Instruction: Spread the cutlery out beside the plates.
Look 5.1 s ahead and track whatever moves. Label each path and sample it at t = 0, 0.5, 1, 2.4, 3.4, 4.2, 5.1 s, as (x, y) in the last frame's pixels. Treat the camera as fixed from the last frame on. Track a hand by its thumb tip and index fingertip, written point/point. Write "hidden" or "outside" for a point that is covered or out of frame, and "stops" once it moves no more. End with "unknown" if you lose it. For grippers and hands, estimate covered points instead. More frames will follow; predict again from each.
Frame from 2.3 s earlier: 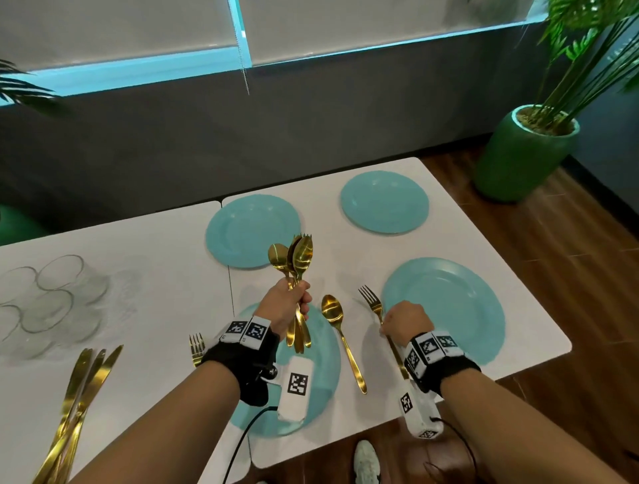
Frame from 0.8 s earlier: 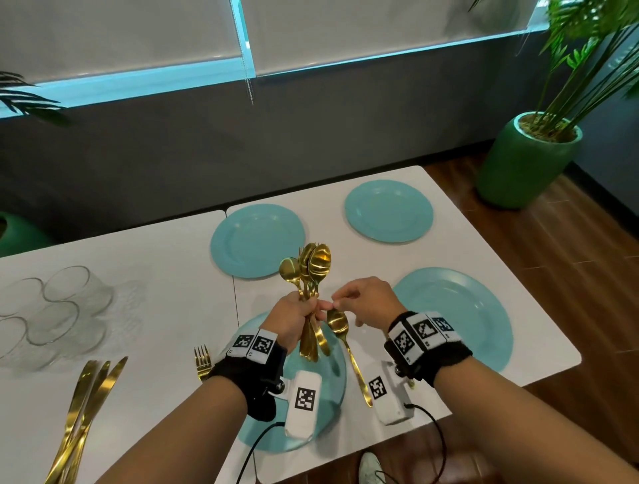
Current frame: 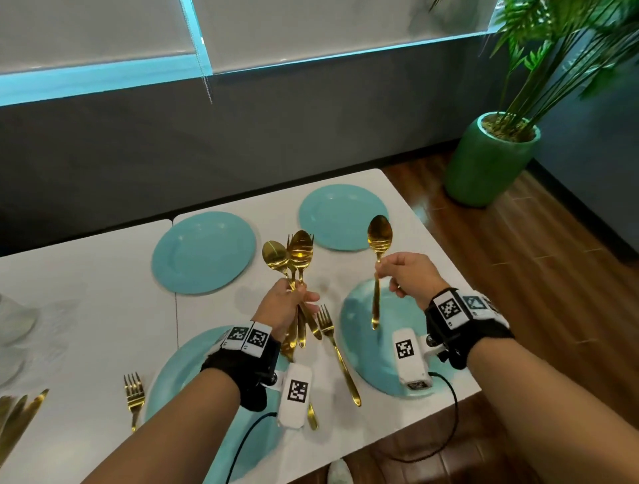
bunch of gold spoons and forks: (295, 284) (327, 277) (331, 279) (328, 278) (272, 219) (283, 214) (283, 216)
gold spoon: (377, 267) (455, 303) (449, 306) (438, 288) stops
gold spoon: hidden hidden hidden (358, 254) (375, 211) (390, 206) (383, 199)
left hand: (302, 282)/(306, 286) (331, 273)/(336, 278) (333, 276)/(339, 281) (337, 276)/(350, 285) (277, 217)/(281, 220) (288, 210)/(292, 213) (287, 210)/(291, 214)
right hand: (376, 268)/(378, 269) (458, 297)/(459, 301) (448, 302)/(456, 306) (348, 278)/(342, 286) (372, 209)/(376, 210) (392, 213)/(406, 212) (381, 203)/(394, 199)

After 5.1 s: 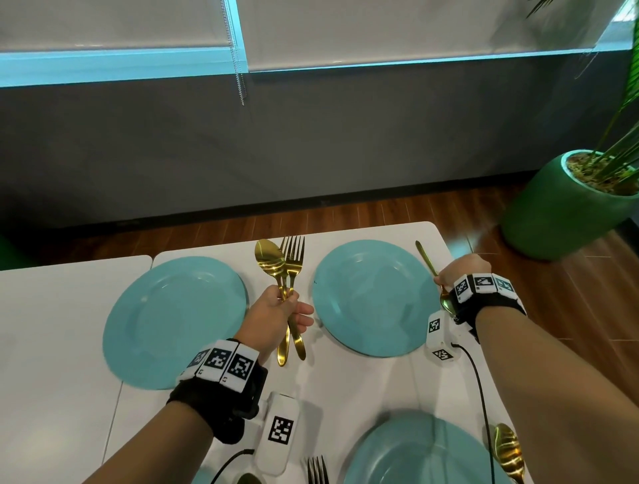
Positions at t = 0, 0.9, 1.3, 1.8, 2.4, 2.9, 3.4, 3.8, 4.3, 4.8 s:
bunch of gold spoons and forks: (287, 296) (262, 317) (197, 306) (187, 311) (185, 310) (180, 309) (172, 328) hidden hidden hidden
gold fork: hidden (273, 301) (296, 323) (289, 300) (292, 279) (293, 274) (280, 288) stops
gold fork: hidden hidden hidden hidden hidden hidden hidden (166, 347) (101, 358) (67, 344)
gold spoon: hidden hidden hidden hidden hidden hidden hidden (127, 357) outside outside
left hand: (294, 288)/(299, 296) (272, 306)/(280, 314) (203, 299)/(215, 302) (197, 301)/(204, 308) (193, 301)/(201, 307) (188, 300)/(200, 305) (172, 325)/(184, 340) (128, 360)/(134, 370) outside outside
right hand: (432, 278)/(454, 280) (293, 318)/(277, 312) (323, 331)/(317, 334) (303, 307)/(305, 312) (302, 287)/(305, 289) (303, 283)/(306, 284) (181, 350)/(182, 349) (158, 377)/(162, 380) (107, 353)/(132, 355) (81, 334)/(100, 333)

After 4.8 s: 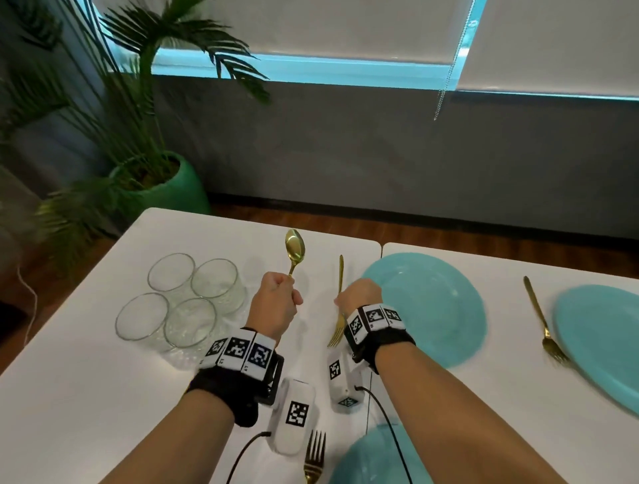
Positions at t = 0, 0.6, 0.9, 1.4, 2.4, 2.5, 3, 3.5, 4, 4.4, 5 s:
gold fork: (339, 301) (348, 274) (351, 268) (351, 277) stops
gold spoon: (293, 267) (288, 266) (289, 268) (303, 263) (510, 323) (503, 322) (494, 313) stops
bunch of gold knives: (190, 399) (190, 399) (190, 399) (190, 399) (190, 399) (190, 399) (190, 399) (190, 399) (190, 399) (211, 388) (208, 408)
left hand: (285, 279)/(294, 281) (279, 283)/(288, 279) (280, 284)/(287, 280) (283, 284)/(296, 280) (400, 291)/(398, 261) (401, 293)/(397, 264) (395, 294)/(391, 272) (395, 294)/(391, 272) (359, 318)/(352, 294) (212, 404)/(179, 398) (171, 466)/(158, 448)
right hand: (343, 296)/(350, 300) (348, 287)/(348, 293) (350, 282)/(350, 287) (338, 262)/(338, 258) (504, 328)/(517, 333) (504, 323)/(514, 339) (486, 306)/(512, 319) (482, 300)/(510, 315) (485, 294)/(504, 309) (334, 320)/(340, 324) (261, 406)/(266, 404)

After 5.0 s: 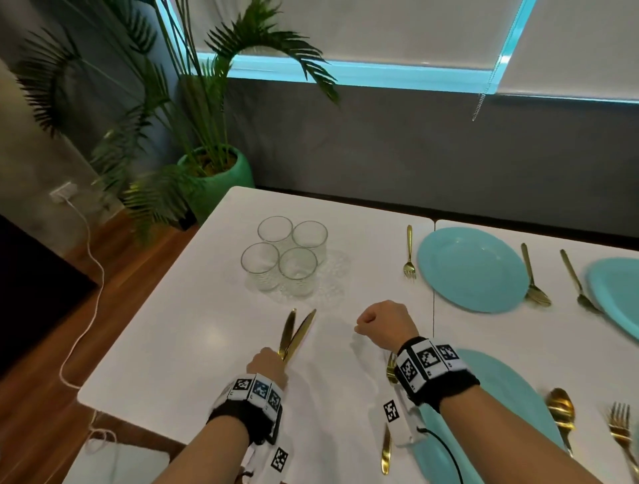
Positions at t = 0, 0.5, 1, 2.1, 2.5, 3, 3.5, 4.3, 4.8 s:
bunch of gold knives: (288, 346) (296, 346) (338, 361) (344, 359) (319, 348) (323, 344) (323, 347) (442, 349) (526, 362)
gold knife: hidden hidden hidden (363, 364) (373, 388) (374, 396) (375, 400) (381, 380) (386, 367)
left hand: (282, 370)/(268, 358) (280, 359)/(277, 352) (336, 365)/(347, 372) (352, 372)/(355, 365) (324, 357)/(329, 349) (326, 348)/(330, 342) (328, 351)/(330, 344) (437, 355)/(448, 356) (517, 373)/(523, 367)
right hand: (357, 322)/(358, 324) (367, 337)/(366, 337) (345, 356)/(344, 363) (346, 381)/(350, 384) (368, 393)/(382, 409) (373, 402)/(380, 399) (373, 405)/(383, 404) (447, 350)/(448, 358) (548, 373)/(547, 380)

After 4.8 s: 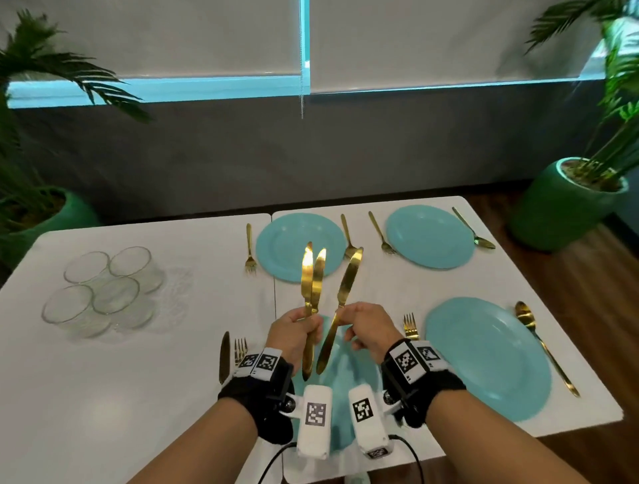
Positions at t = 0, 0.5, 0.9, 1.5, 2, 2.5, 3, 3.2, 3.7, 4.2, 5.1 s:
bunch of gold knives: (310, 309) (315, 310) (319, 308) (319, 309) (325, 308) hidden hidden hidden hidden hidden hidden
gold knife: (338, 311) (401, 360) (399, 355) (401, 357) (402, 357) (404, 366) (407, 376) stops
gold knife: hidden hidden hidden hidden hidden (332, 301) (341, 281) (349, 277) (379, 243) (370, 238) (369, 229)
gold knife: hidden hidden hidden hidden hidden (306, 286) (316, 267) (334, 254) (310, 212) (299, 213) (299, 216)
left hand: (317, 320)/(320, 314) (321, 318)/(323, 316) (324, 314)/(327, 313) (324, 315)/(327, 313) (325, 313)/(330, 310) (314, 292)/(320, 296) (322, 271)/(330, 278) (337, 256)/(346, 266) (314, 219)/(315, 220) (306, 222)/(305, 221) (303, 223)/(305, 223)
right hand: (337, 311)/(336, 317) (414, 364)/(417, 368) (415, 354)/(418, 359) (422, 352)/(423, 357) (417, 344)/(418, 351) (325, 308)/(320, 314) (331, 291)/(328, 291) (358, 286)/(353, 281) (379, 234)/(387, 236) (374, 229)/(376, 231) (373, 225)/(377, 228)

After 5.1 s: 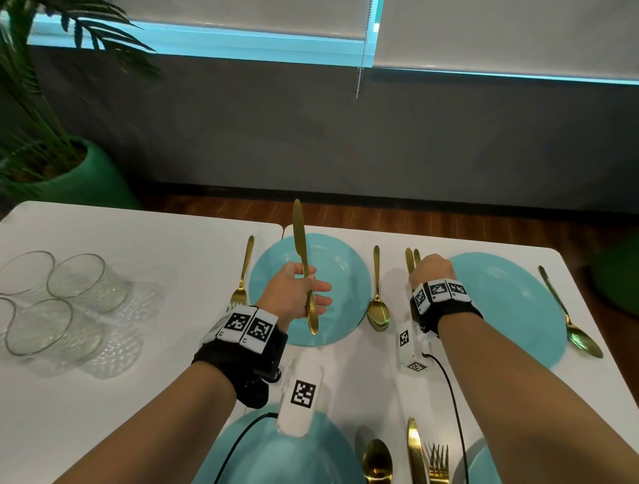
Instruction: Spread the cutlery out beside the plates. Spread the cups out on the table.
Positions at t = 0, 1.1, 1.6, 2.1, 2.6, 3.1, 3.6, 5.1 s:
gold knife: (411, 274) (385, 296) (385, 296) (385, 296) (385, 296) (385, 296) (385, 296) hidden
gold knife: (305, 267) (206, 317) (200, 293) (215, 277) (220, 269) (211, 269) (207, 302) (207, 302)
clear drinking glass: (6, 324) (6, 324) (6, 324) (6, 324) (6, 324) (6, 324) (6, 324) (167, 278)
clear drinking glass: (52, 332) (52, 332) (52, 332) (52, 332) (52, 332) (52, 332) (52, 332) (341, 302)
left hand: (313, 271)/(317, 267) (185, 280)/(201, 293) (80, 270)/(95, 271) (76, 273)/(90, 270) (85, 272)/(96, 267) (83, 277)/(95, 271) outside (205, 325)/(173, 259)
right hand: (418, 273)/(422, 278) (209, 305)/(213, 307) (210, 289)/(219, 294) (227, 263)/(239, 256) (233, 251)/(241, 255) (229, 248)/(229, 264) (87, 349)/(115, 302) (298, 336)/(353, 288)

